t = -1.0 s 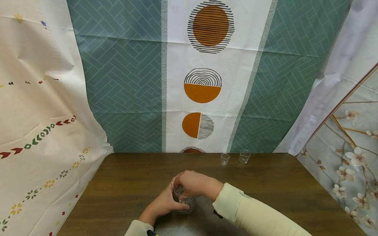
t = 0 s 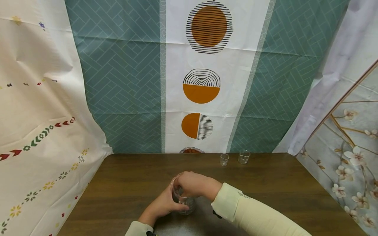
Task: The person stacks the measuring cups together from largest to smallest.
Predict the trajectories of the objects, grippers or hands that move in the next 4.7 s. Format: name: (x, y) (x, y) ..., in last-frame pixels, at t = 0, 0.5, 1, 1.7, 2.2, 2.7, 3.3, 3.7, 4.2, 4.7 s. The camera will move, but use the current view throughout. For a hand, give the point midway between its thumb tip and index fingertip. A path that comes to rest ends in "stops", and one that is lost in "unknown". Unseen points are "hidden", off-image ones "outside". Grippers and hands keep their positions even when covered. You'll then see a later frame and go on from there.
right hand: (176, 197) (176, 197) (175, 198) (175, 198) (176, 197) (178, 195) (182, 192) (186, 189) (185, 181) (193, 170)

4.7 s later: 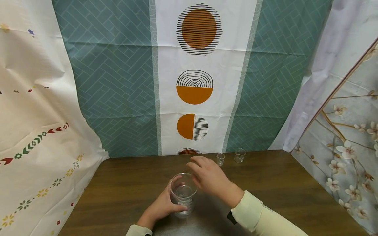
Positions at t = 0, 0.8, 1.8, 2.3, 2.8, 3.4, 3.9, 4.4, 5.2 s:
right hand: (188, 170) (198, 163) (209, 157) (213, 153) (217, 150) (221, 147) (223, 145) (225, 144) (229, 144)

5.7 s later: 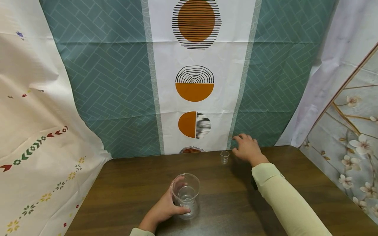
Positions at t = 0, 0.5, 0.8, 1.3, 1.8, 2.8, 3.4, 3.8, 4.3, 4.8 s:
right hand: (233, 143) (234, 144) (236, 145) (237, 146) (239, 146) (239, 147) (239, 149) stops

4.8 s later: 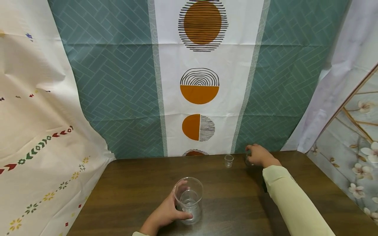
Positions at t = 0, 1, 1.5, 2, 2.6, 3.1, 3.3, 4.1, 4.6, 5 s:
small clear measuring cup: (249, 158) (248, 156) (245, 155) (243, 155) (240, 156) (237, 156) (234, 156) (230, 157) (227, 158) (224, 159)
right hand: (246, 154) (243, 153) (241, 151) (239, 152) (236, 152) (232, 153) (229, 154) (225, 155) (223, 156) (220, 156)

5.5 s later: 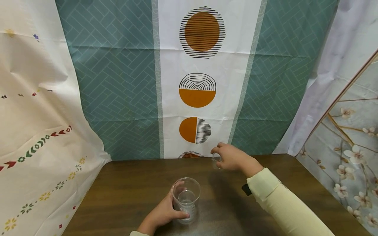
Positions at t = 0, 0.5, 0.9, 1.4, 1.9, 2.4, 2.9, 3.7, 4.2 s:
small clear measuring cup: (217, 161) (214, 162) (212, 163) (210, 165) (209, 165) (205, 167) (203, 168) (196, 172) (194, 176)
right hand: (213, 159) (210, 160) (207, 161) (205, 162) (204, 163) (201, 165) (198, 167) (191, 171) (189, 174)

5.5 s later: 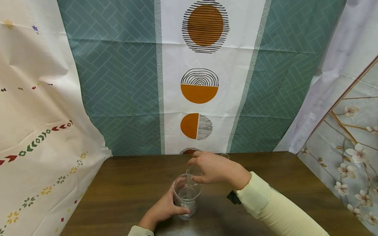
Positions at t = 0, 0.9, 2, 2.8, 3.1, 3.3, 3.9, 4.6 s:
small clear measuring cup: (193, 175) (191, 177) (189, 179) (189, 180) (189, 181) (188, 182) (188, 184) (186, 187)
right hand: (189, 174) (186, 175) (184, 177) (183, 179) (183, 179) (183, 180) (182, 183) (181, 186)

